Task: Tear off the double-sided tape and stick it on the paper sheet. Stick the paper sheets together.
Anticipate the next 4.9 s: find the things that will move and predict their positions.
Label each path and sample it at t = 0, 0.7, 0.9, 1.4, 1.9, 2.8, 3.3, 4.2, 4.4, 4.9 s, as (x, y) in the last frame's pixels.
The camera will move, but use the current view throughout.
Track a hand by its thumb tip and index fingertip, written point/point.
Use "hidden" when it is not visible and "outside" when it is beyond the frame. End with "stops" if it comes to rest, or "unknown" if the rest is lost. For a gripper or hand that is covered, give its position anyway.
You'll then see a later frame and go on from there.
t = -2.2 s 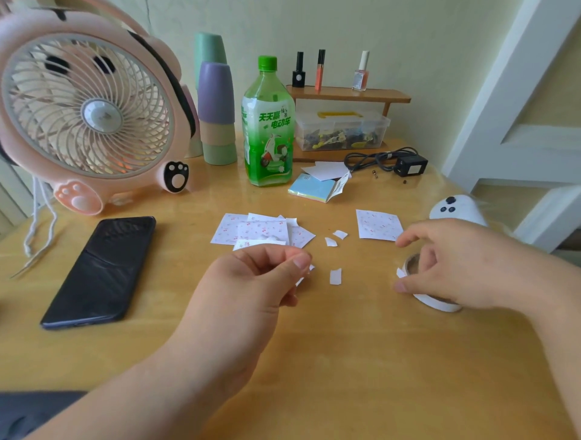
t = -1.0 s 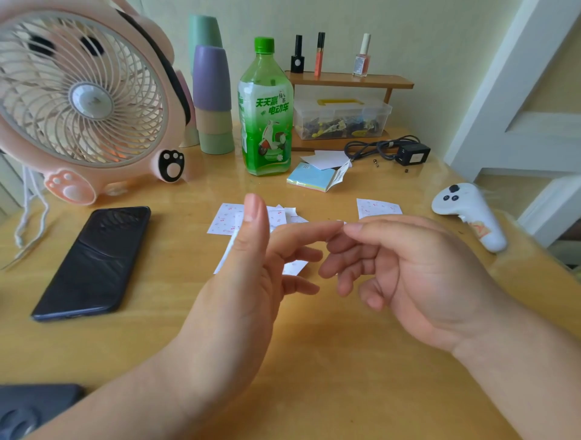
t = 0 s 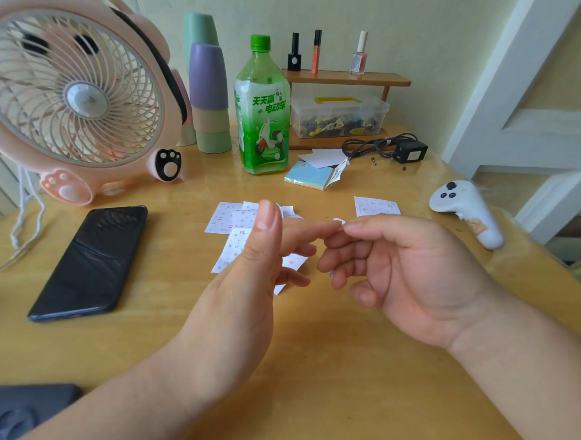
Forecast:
floral paper square with white back: (243, 218) (243, 218) (243, 218) (243, 218) (243, 218) (254, 238) (251, 256) (234, 259) (217, 260) (208, 258)
small white tape piece: hidden hidden hidden (331, 239) (343, 251) hidden hidden hidden (343, 248) (343, 248)
left hand: (260, 208)/(341, 225) (277, 209)/(347, 227) unknown
right hand: (347, 237)/(326, 252) (343, 242)/(327, 252) (344, 245)/(328, 253) (336, 248)/(327, 255) (354, 251)/(356, 265) (293, 291)/(284, 282) (289, 293)/(278, 290) (308, 303)/(266, 291) (303, 307)/(237, 266) (264, 316)/(230, 276)

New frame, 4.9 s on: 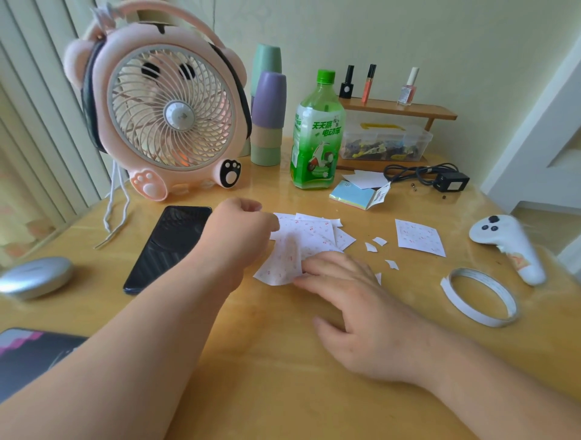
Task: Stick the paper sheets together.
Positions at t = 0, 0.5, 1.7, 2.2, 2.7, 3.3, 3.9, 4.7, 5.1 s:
floral paper square with white back: (281, 259) (348, 241) (381, 277) (371, 262) (386, 250) (419, 291) (436, 295) (438, 298) (441, 285)
left hand: (273, 220)/(266, 204) (284, 180)/(288, 192) (352, 264)/(339, 232) (337, 257)/(333, 221) (347, 258)/(343, 222) (363, 279)/(362, 240) (379, 281)/(392, 243) (386, 280)/(398, 261) (391, 284)/(401, 271)
right hand: (317, 317)/(287, 277) (350, 258)/(339, 255) (394, 250)/(393, 254) (372, 276)/(379, 225) (396, 251)/(403, 214) (398, 274)/(371, 274) (413, 276)/(386, 275) (407, 286)/(368, 275) (409, 285)/(431, 295)

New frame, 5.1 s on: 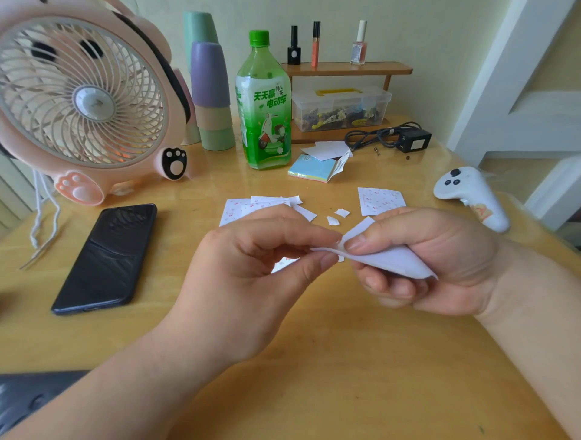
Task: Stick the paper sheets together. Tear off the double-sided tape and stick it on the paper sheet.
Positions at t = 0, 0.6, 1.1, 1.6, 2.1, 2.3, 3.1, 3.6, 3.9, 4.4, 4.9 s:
floral paper square with white back: (377, 254) (343, 235) (357, 263) (345, 248) (348, 259) (315, 264) (316, 228) (332, 307) (340, 316) (334, 319) (333, 325)
left hand: (335, 259)/(342, 244) (314, 241)/(310, 251) (330, 276)/(310, 194) (319, 268)/(323, 179) (314, 261)/(289, 204) (308, 254)/(284, 214) (296, 220)/(312, 225) (322, 295)/(316, 287) (328, 293)/(330, 272) (311, 298)/(330, 253) (331, 261)/(326, 262)
right hand: (354, 257)/(376, 265) (366, 178)/(330, 223) (333, 253)/(342, 244) (336, 272)/(324, 253) (339, 251)/(340, 263) (336, 249)/(343, 268) (355, 286)/(334, 300) (356, 200)/(346, 187) (347, 239)/(342, 221) (336, 255)/(324, 231) (416, 220)/(412, 204)

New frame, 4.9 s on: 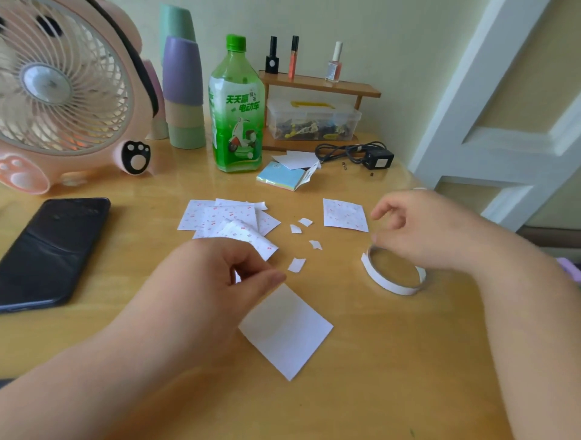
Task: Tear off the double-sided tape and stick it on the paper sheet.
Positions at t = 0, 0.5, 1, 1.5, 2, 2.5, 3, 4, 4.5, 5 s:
white double-sided tape roll: (394, 269) (314, 232) (264, 239) (270, 258) (267, 259) (259, 269) (247, 277) (325, 234) (350, 221) (409, 276)
small white tape piece: hidden hidden hidden hidden hidden hidden hidden (254, 224) (269, 231) (284, 239)
left hand: (285, 268)/(280, 269) (295, 249)/(278, 218) (280, 246)/(270, 227) (265, 238)/(269, 197) (262, 218)/(283, 214) (265, 222)/(266, 219) (251, 224)/(259, 222) (250, 214)/(253, 213) (244, 210)/(253, 216) (249, 284)/(297, 239)
right hand: (370, 233)/(368, 218) (326, 261)/(302, 184) (280, 267)/(264, 198) (277, 221)/(273, 232) (266, 224)/(262, 234) (259, 232)/(271, 237) (240, 245)/(261, 229) (254, 228)/(277, 270) (344, 220)/(345, 142) (318, 216)/(322, 224)

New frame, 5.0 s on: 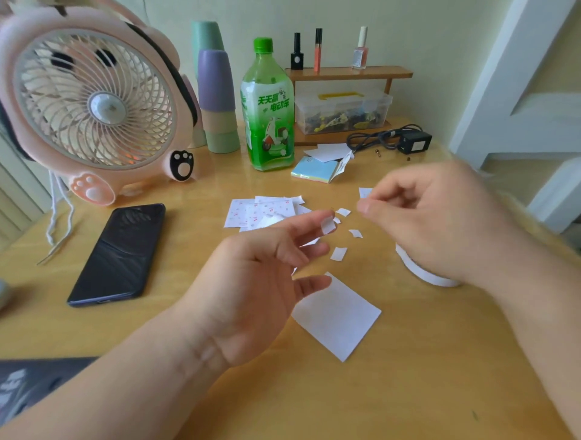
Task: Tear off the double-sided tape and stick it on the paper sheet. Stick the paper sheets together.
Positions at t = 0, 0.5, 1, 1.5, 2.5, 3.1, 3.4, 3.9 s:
floral paper square with white back: (336, 316) (336, 316) (336, 316) (336, 316) (336, 316) (330, 320) (331, 295) (340, 237)
small white tape piece: (329, 226) (329, 222) (329, 219) (329, 215) hidden (341, 239) hidden hidden
left hand: (300, 269)/(341, 226) (294, 254)/(340, 213) (294, 252)/(343, 212) (294, 249)/(337, 213) (298, 249)/(308, 231) (292, 268)/(299, 246) (313, 275)/(304, 245) (306, 266)/(305, 225)
right hand: (359, 202)/(364, 210) (329, 213)/(329, 234) (330, 214)/(328, 234) (329, 216)/(328, 226) (356, 233)/(353, 236) (312, 341)/(340, 282) (312, 322)/(308, 243) (331, 247)/(330, 179)

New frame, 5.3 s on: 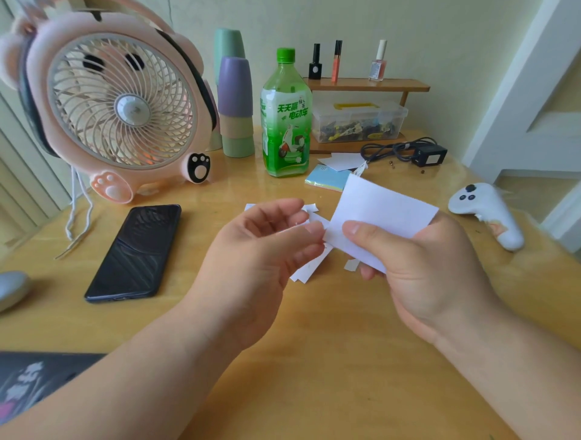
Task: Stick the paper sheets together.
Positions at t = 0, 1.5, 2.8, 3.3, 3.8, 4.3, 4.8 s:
floral paper square with white back: (379, 222) (369, 228) (373, 229) (372, 230) (369, 232) (370, 227) (354, 220)
left hand: (324, 233)/(305, 205) (333, 258)/(321, 217) (330, 253)/(331, 197) (331, 245)/(336, 203) (331, 244)/(341, 207) (323, 240)/(340, 226) (325, 228)/(321, 237)
right hand: (354, 229)/(352, 219) (346, 231)/(343, 230) (351, 228)/(347, 227) (358, 224)/(354, 236) (359, 227)/(350, 240) (355, 231)/(342, 247) (389, 175)/(391, 215)

